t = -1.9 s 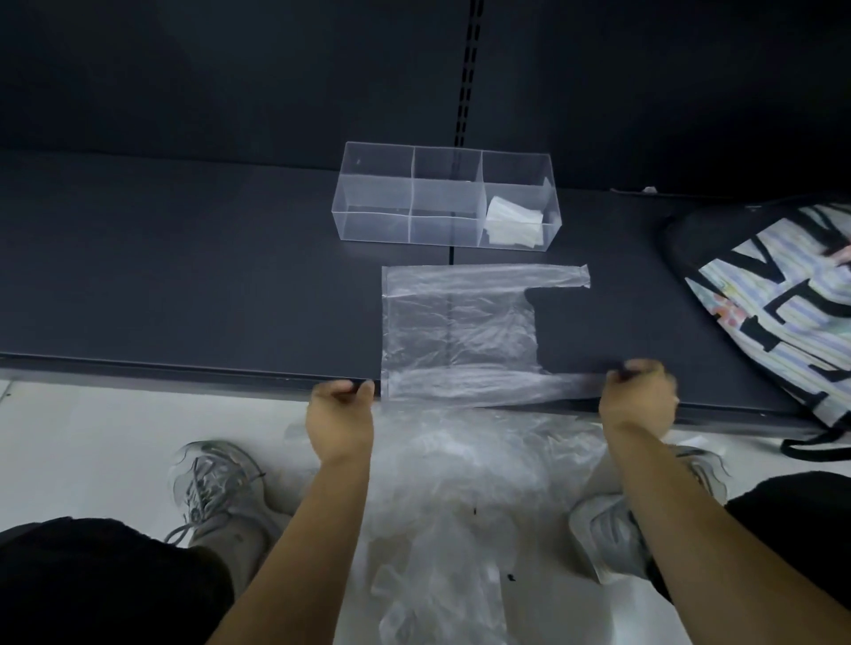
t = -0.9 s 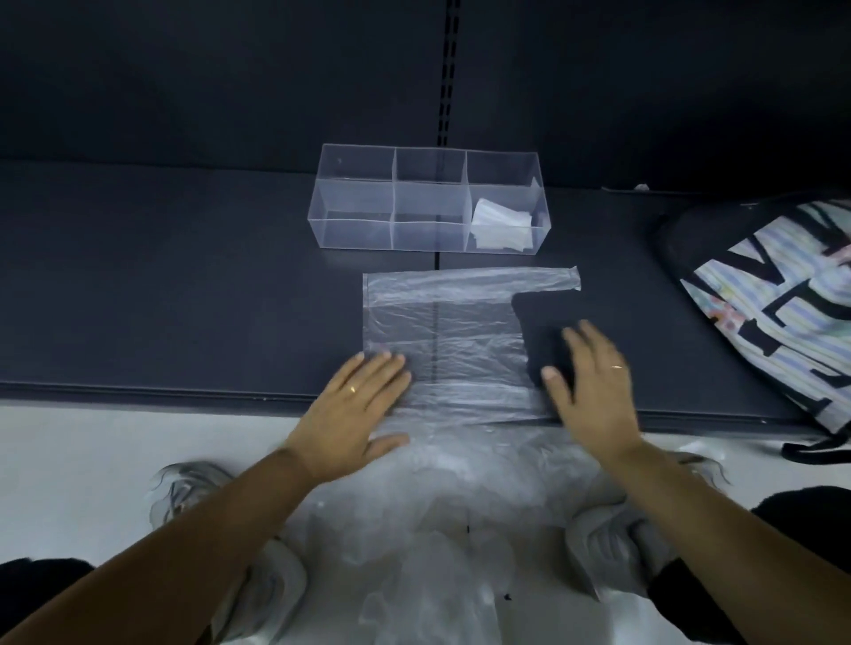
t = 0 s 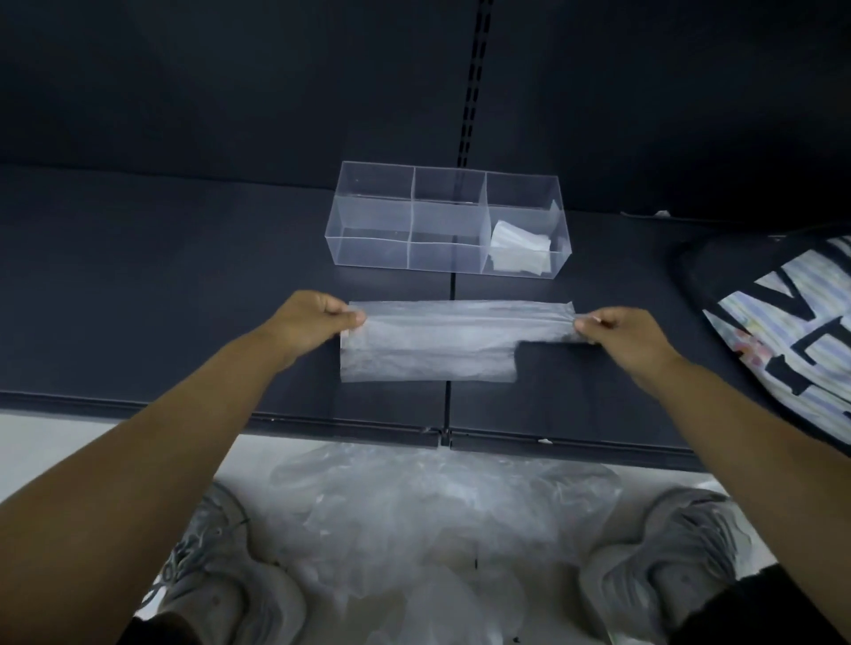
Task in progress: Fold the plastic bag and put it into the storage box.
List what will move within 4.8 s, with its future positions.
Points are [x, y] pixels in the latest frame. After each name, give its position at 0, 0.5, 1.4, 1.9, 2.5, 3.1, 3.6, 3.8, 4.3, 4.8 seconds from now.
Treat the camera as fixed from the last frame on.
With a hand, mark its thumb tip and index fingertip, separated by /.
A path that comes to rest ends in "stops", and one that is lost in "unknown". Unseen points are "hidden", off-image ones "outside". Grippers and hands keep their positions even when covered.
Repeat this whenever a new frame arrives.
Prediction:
translucent plastic bag: [445, 339] [450, 331] [442, 335] [446, 338] [464, 345] [464, 352] [470, 350] [473, 348] [472, 350] [482, 372]
left hand: [365, 318]/[362, 322] [401, 326]/[403, 307] [372, 349]/[369, 313] [381, 375]/[367, 332] [426, 394]/[441, 364] [365, 347]/[368, 364] [456, 389]/[437, 336] [454, 387]/[437, 337] [457, 388]/[439, 342] [517, 437]/[499, 357]
right hand: [574, 324]/[571, 333] [565, 300]/[573, 320] [450, 344]/[467, 300] [499, 364]/[512, 319] [516, 376]/[518, 378] [507, 345]/[511, 358] [519, 338]/[521, 327] [444, 374]/[443, 335] [577, 339]/[580, 323] [587, 410]/[589, 404]

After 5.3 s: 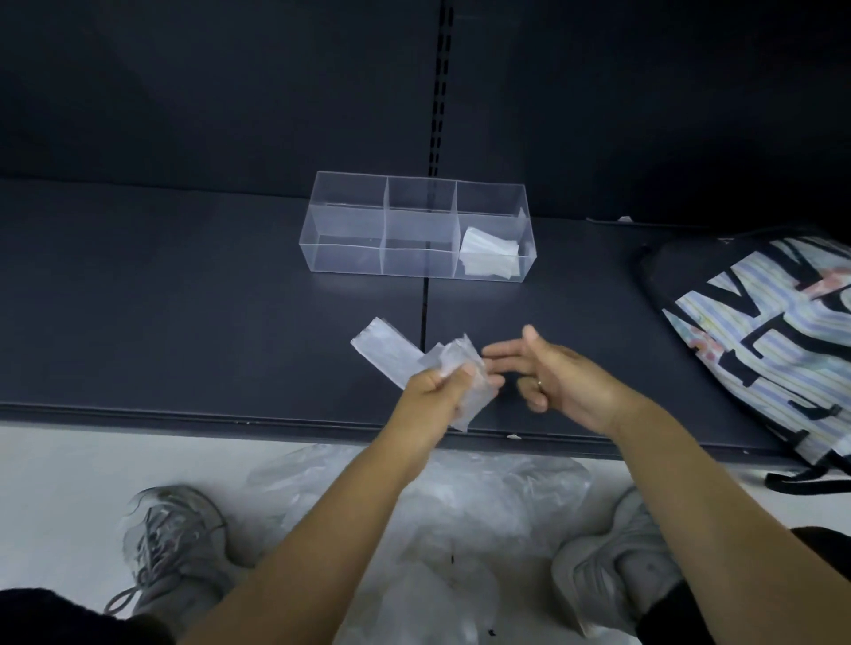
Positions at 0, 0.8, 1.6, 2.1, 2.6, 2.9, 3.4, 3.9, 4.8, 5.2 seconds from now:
translucent plastic bag: [428, 370] [424, 373] [420, 369] [423, 369] [423, 368] [414, 367] [442, 356] [486, 245] [487, 254] [487, 254]
left hand: [472, 367]/[495, 366] [383, 332]/[386, 314] [417, 360]/[427, 365] [421, 375]/[415, 343] [427, 387]/[396, 334] [428, 387]/[379, 339] [449, 357]/[439, 351] [406, 368]/[387, 342] [400, 392]/[380, 347] [382, 452]/[362, 401]
right hand: [520, 329]/[482, 352] [456, 388]/[461, 384] [436, 389]/[435, 378] [427, 366]/[431, 370] [451, 368]/[453, 368] [427, 369]/[435, 374] [448, 350]/[448, 332] [501, 240]/[508, 234] [485, 529]/[506, 547] [409, 621]/[422, 590]

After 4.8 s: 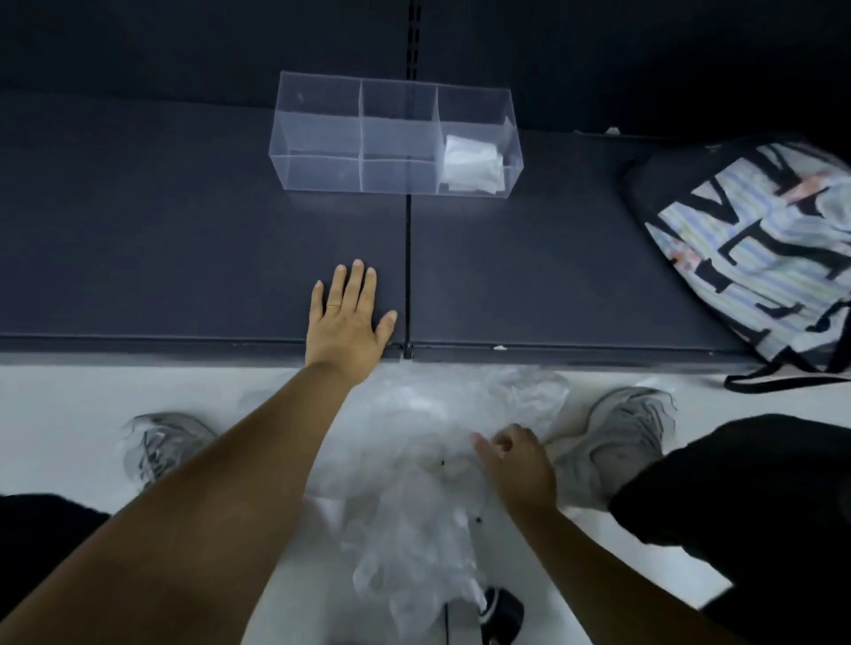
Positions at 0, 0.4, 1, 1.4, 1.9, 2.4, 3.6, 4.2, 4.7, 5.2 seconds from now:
translucent plastic bag: [415, 543] [412, 565] [483, 431] [494, 426] [459, 406] [448, 407] [421, 375] [433, 316] [390, 293] [391, 284]
left hand: [388, 310]/[365, 267] [373, 366]/[350, 319] [378, 370]/[379, 393] [400, 362]/[369, 319] [396, 330]/[398, 356] [339, 314]/[344, 335] [323, 258]/[331, 275] [439, 228]/[435, 244] [347, 230]/[339, 225] [305, 228]/[293, 221]
right hand: [473, 433]/[492, 448] [406, 513]/[417, 488] [547, 326]/[533, 359] [549, 316]/[534, 346] [597, 287]/[607, 279] [546, 301]/[551, 350] [492, 318]/[478, 324] [444, 237]/[445, 247] [495, 220]/[482, 248] [536, 222]/[534, 225]

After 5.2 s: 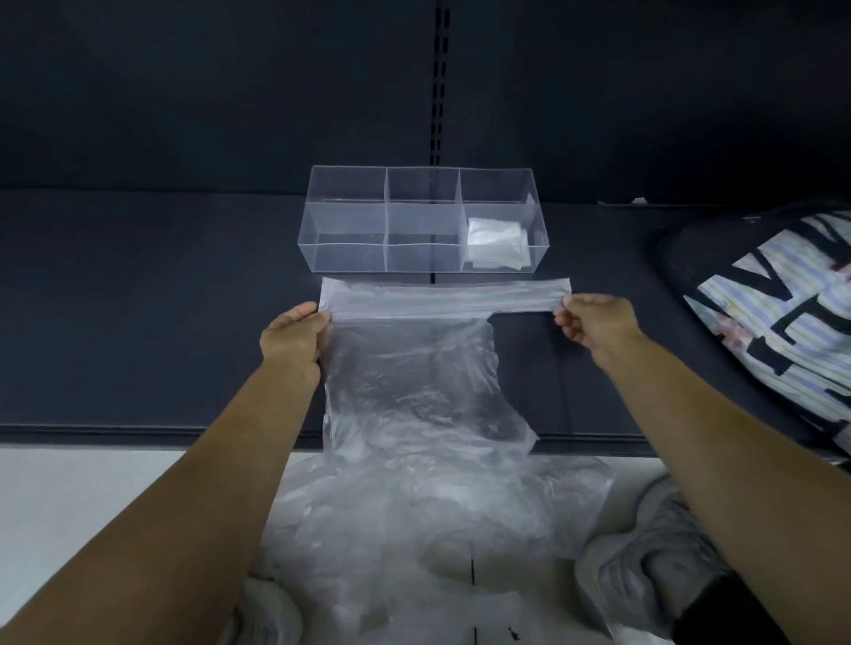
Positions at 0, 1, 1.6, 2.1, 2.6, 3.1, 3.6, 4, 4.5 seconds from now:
left hand: [329, 312]/[318, 304] [327, 400]/[322, 411] [331, 403]/[334, 417] [361, 399]/[353, 374] [389, 414]/[360, 362] stops
right hand: [564, 299]/[563, 303] [588, 392]/[600, 441] [590, 416]/[589, 408] [525, 414]/[516, 383] [617, 407]/[647, 376] [576, 413]/[588, 424] [618, 387]/[619, 375] [576, 383]/[585, 395] [605, 376]/[633, 376]

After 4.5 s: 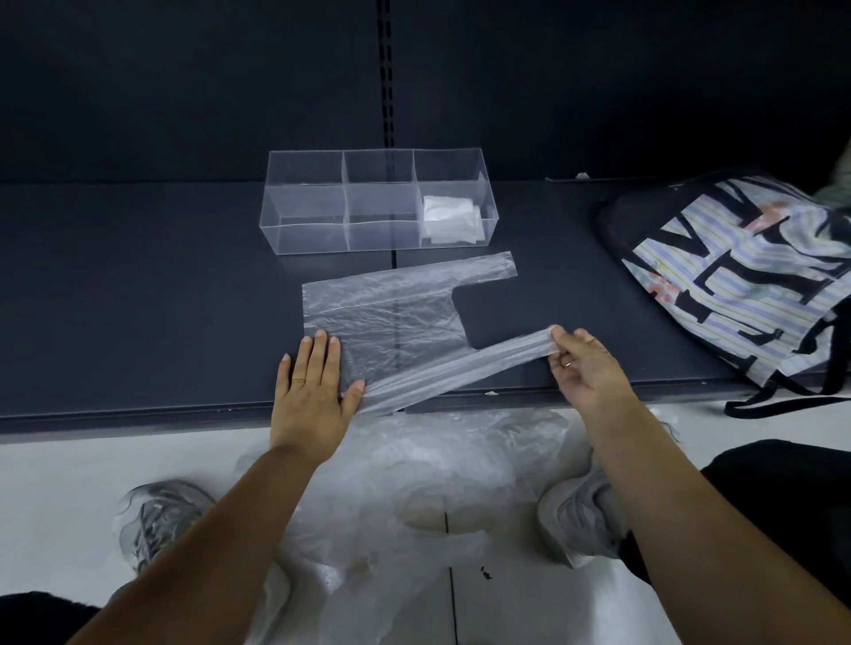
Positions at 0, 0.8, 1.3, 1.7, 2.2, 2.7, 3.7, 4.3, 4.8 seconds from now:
translucent plastic bag: [392, 336] [392, 339] [389, 342] [387, 339] [383, 320] [392, 322] [391, 321] [391, 321] [398, 323]
left hand: [358, 380]/[328, 335] [331, 410]/[339, 383] [375, 413]/[383, 393] [348, 383]/[347, 385] [296, 304]/[296, 308] [312, 322]/[327, 297] [354, 349]/[330, 293] [389, 361]/[385, 328] [370, 346]/[375, 346]
right hand: [552, 333]/[576, 331] [411, 424]/[408, 385] [409, 404]/[415, 405] [496, 382]/[498, 387] [511, 284]/[511, 292] [499, 280]/[505, 292] [485, 301]/[507, 266] [453, 337]/[450, 343] [428, 341]/[422, 338]

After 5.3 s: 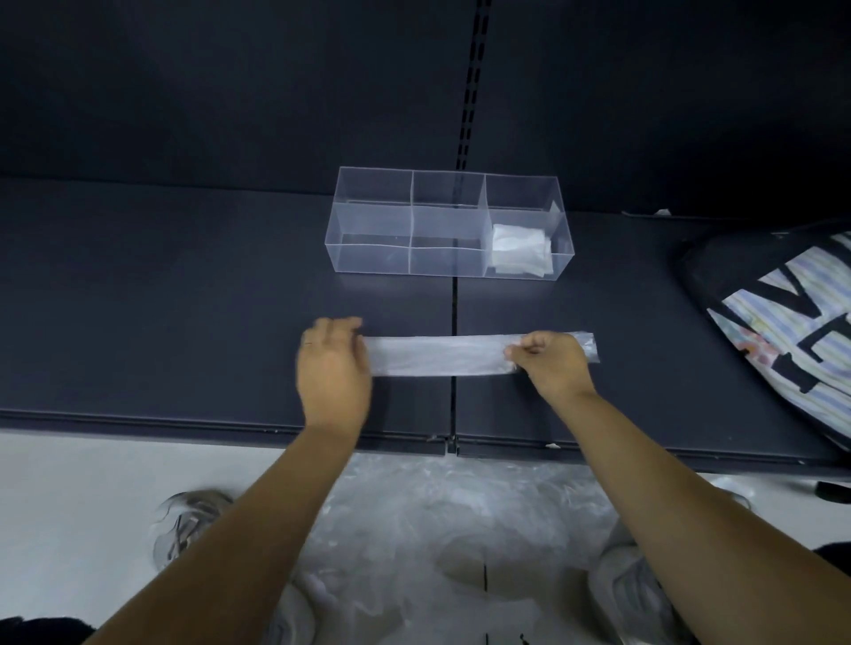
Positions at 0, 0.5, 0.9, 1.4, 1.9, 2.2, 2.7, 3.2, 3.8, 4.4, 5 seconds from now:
translucent plastic bag: [459, 355] [467, 354] [464, 354] [475, 364] [475, 385] [459, 357] [441, 367] [443, 373] [448, 362] stops
left hand: [353, 343]/[356, 326] [437, 394]/[418, 344] [438, 395]/[418, 345] [434, 391]/[422, 339] [552, 403]/[556, 375] [482, 345]/[505, 344] [406, 330]/[404, 333] [492, 438]/[467, 368] [451, 370]/[456, 388] [448, 374]/[428, 330] [451, 378]/[404, 339]
right hand: [506, 347]/[510, 350] [442, 383]/[455, 338] [576, 343]/[583, 321] [585, 378]/[590, 373] [578, 383]/[579, 385] [512, 360]/[489, 353] [484, 384]/[483, 378] [490, 391]/[489, 384] [468, 379]/[469, 375] [455, 360]/[458, 363] [456, 368]/[466, 354]

